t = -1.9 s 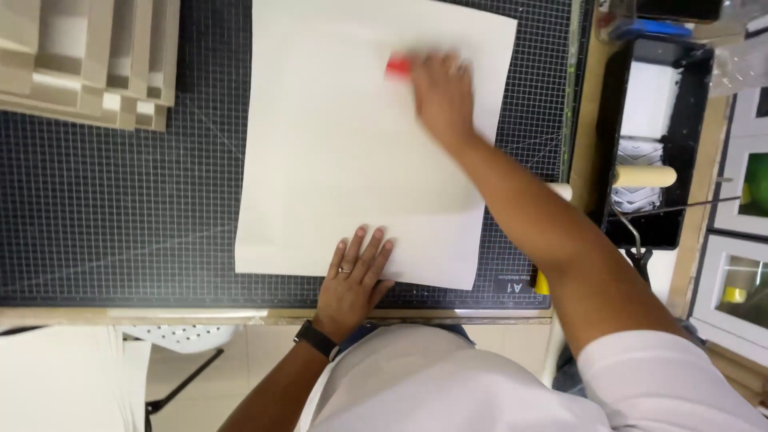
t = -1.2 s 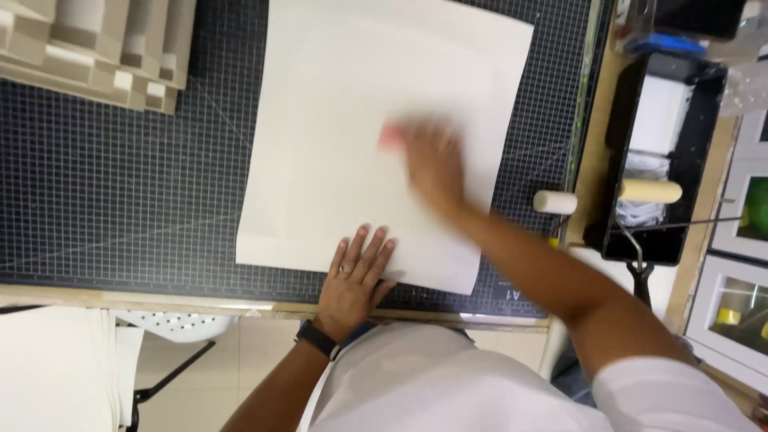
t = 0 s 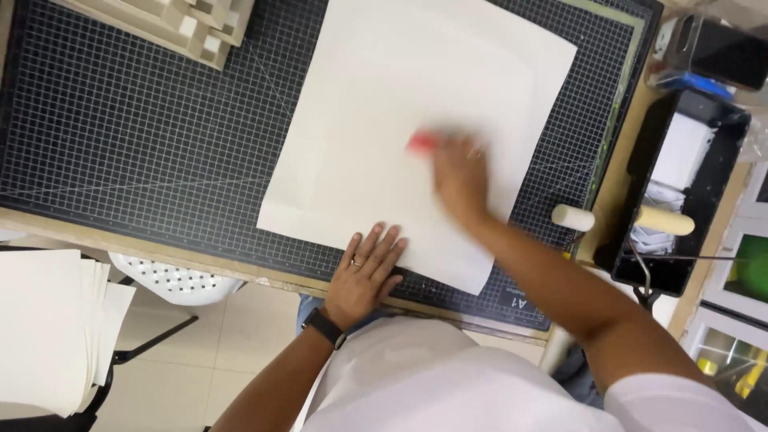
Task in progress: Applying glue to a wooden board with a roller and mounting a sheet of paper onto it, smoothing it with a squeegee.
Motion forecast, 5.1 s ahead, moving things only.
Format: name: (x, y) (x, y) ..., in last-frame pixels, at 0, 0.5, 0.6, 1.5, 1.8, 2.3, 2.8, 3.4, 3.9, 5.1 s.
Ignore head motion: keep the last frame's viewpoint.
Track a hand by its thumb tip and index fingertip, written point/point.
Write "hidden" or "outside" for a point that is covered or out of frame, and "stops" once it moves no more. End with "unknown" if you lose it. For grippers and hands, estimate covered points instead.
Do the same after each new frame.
red plastic squeegee: (432, 144) (363, 218) (361, 224) (365, 243) (395, 241) (431, 256) (426, 255) (435, 248) (321, 226) (493, 240)
left hand: (405, 275)/(408, 241) (396, 285)/(390, 253) (395, 287)/(389, 252) (393, 286)/(385, 254) (394, 288)/(386, 256) (395, 287)/(388, 257) (394, 288)/(388, 258) (393, 287)/(387, 258) (392, 288)/(383, 258) (402, 288)/(396, 263)
right hand: (431, 156)/(427, 144) (372, 227)/(353, 215) (376, 245)/(350, 223) (370, 234)/(362, 240) (403, 235)/(397, 238) (439, 252)/(431, 257) (434, 247)/(423, 253) (438, 246)/(429, 249) (337, 203)/(315, 224) (493, 244)/(481, 233)

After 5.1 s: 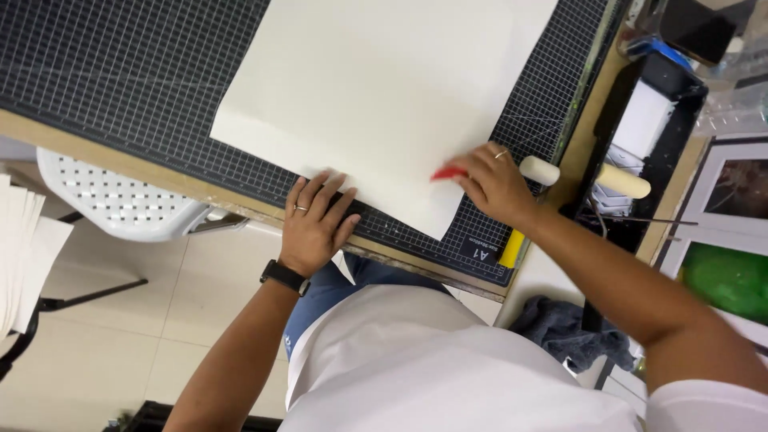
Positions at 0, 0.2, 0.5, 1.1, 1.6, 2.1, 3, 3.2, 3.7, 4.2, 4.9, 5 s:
red plastic squeegee: (456, 173) (430, 185) (469, 114) (502, 60) (482, 93) (450, 158) (472, 68) (455, 105) (463, 100) outside outside outside
left hand: (359, 216)/(355, 189) (403, 191)/(402, 156) (405, 203)/(408, 165) (432, 205)/(436, 160) (474, 241)/(481, 196) (477, 244)/(473, 206) (475, 244)/(487, 199) (472, 244)/(484, 198) (472, 245)/(480, 199) (445, 142)/(441, 90) (418, 22)/outside (383, 17)/outside
right hand: (455, 177)/(445, 167) (427, 192)/(424, 178) (465, 122)/(466, 111) (500, 64)/(505, 54) (481, 100)/(481, 83) (447, 168)/(445, 155) (476, 77)/(455, 65) (455, 108)/(439, 106) (468, 103)/(446, 104) outside outside outside

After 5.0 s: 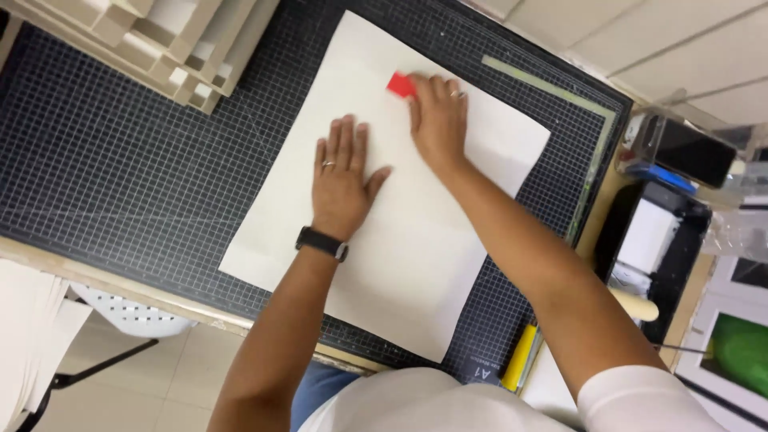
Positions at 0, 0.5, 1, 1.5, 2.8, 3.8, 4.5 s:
red plastic squeegee: (409, 88) (350, 102) (354, 99) (363, 72) (402, 171) (527, 254) (506, 308)
white paper sheet mounted on board: (388, 192) (388, 192) (388, 192) (388, 192) (388, 192) (388, 192) (383, 216)
left hand: (391, 168)/(362, 125) (308, 234)/(286, 202) (286, 264)/(266, 232) (279, 270)/(254, 234) (273, 283)/(249, 240) (272, 296)/(237, 262) (306, 297)/(294, 295)
right hand: (412, 96)/(409, 77) (360, 109)/(350, 95) (366, 108)/(359, 91) (371, 83)/(369, 60) (406, 182)/(413, 170) (522, 251)/(543, 243) (476, 286)/(491, 270)

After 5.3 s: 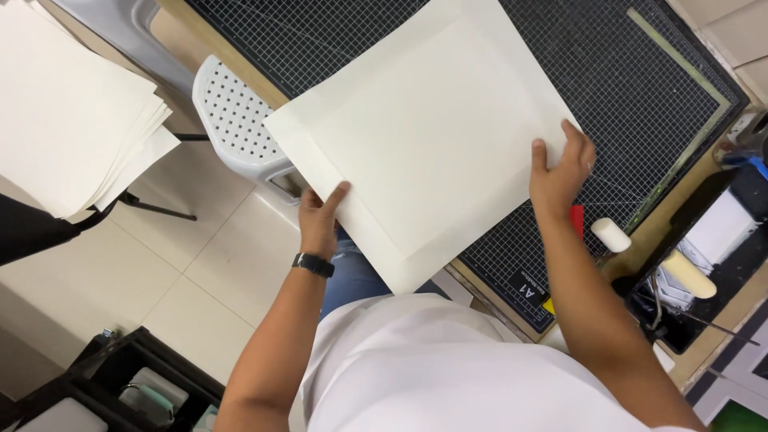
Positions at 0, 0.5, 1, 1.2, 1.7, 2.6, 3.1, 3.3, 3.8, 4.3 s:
white paper sheet mounted on board: (422, 138) (462, 126) (501, 97) (498, 97) (498, 78) (491, 69) (509, 67) (510, 67) (523, 67) (523, 67)
thin dark-handled glue brush: (702, 319) (702, 319) (702, 319) (702, 319) (702, 319) (702, 319) (702, 319) (702, 318) (723, 316) outside
left hand: (349, 183)/(330, 180) (407, 198)/(397, 187) (380, 174)/(387, 142) (379, 164)/(402, 153) (389, 138)/(412, 135) (470, 162)/(479, 149) (484, 162)/(483, 156) (485, 165)/(475, 161) (500, 166)/(482, 162) (498, 166)/(481, 160)
right hand: (539, 141)/(564, 122) (553, 166)/(601, 163) (497, 227)/(502, 204) (519, 222)/(515, 202) (542, 227)/(538, 218) (584, 204)/(588, 195) (734, 361)/(743, 364) (721, 313)/(716, 335) (736, 307)/(731, 310) outside

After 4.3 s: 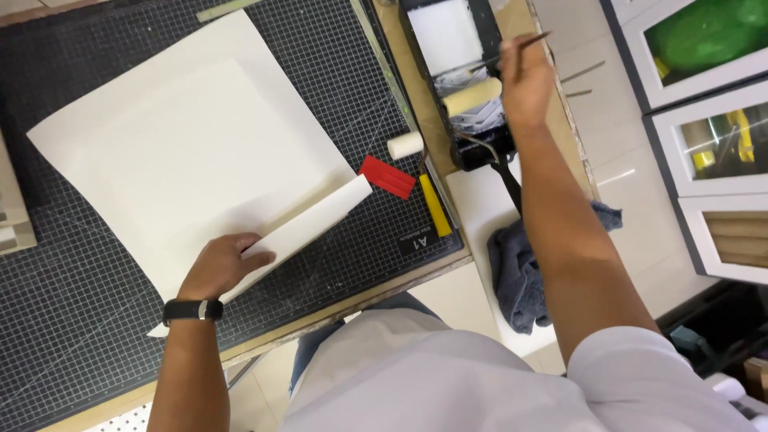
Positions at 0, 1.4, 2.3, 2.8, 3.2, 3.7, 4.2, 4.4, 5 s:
white paper sheet mounted on board: (199, 167) (196, 180) (192, 184) (203, 182) (215, 183) (218, 189) (221, 190) stops
thin dark-handled glue brush: (497, 58) (439, 198) (354, 239) (324, 256) (274, 288) (254, 303) (229, 324) (247, 315) (259, 307)
left hand: (274, 253)/(261, 265) (266, 256)/(261, 252) (263, 256)/(263, 250) (269, 251)/(268, 249) (270, 247)/(269, 245) (252, 266)/(248, 262) (241, 270)/(236, 267) stops
right hand: (509, 40)/(505, 46) (429, 189)/(416, 196) (335, 235)/(334, 239) (303, 254)/(306, 258) (249, 291)/(256, 291) (230, 307)/(236, 308) (200, 332)/(209, 330) (228, 318)/(229, 318) (239, 314)/(235, 313)

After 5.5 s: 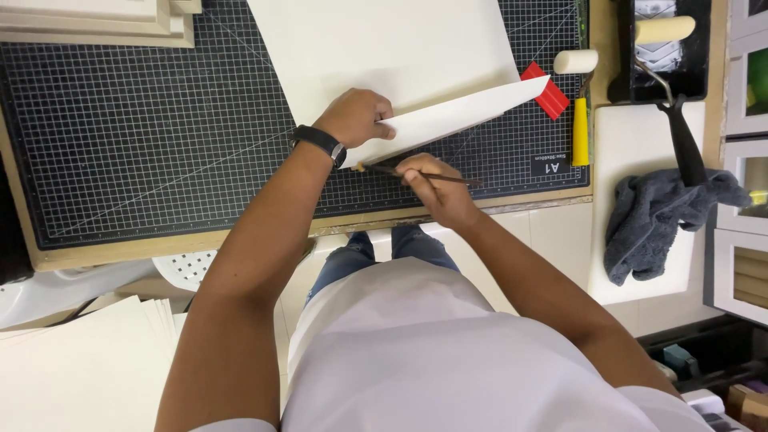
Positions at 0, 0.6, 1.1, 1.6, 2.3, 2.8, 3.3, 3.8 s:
red plastic squeegee: (545, 91) (545, 91) (545, 91) (545, 91) (545, 91) (541, 85) (496, 101) (487, 113)
white paper sheet mounted on board: (385, 48) (378, 41) (357, 33) (366, 26) (369, 28) (371, 41) stops
thin dark-handled glue brush: (414, 174) (489, 157) (566, 141) (675, 106) (711, 91) stops
left hand: (391, 134)/(384, 129) (390, 132)/(383, 128) (389, 130)/(381, 128) (411, 129)/(396, 126) (454, 111)/(460, 71) (503, 150)/(517, 102) (432, 195)/(436, 144) (343, 127)/(357, 97)
right hand: (408, 169)/(398, 169) (482, 152)/(477, 151) (568, 126)/(554, 125) (710, 96)/(672, 108) (643, 102)/(636, 92) (534, 100)/(553, 74) (498, 113)/(508, 75) (487, 126)/(501, 90)

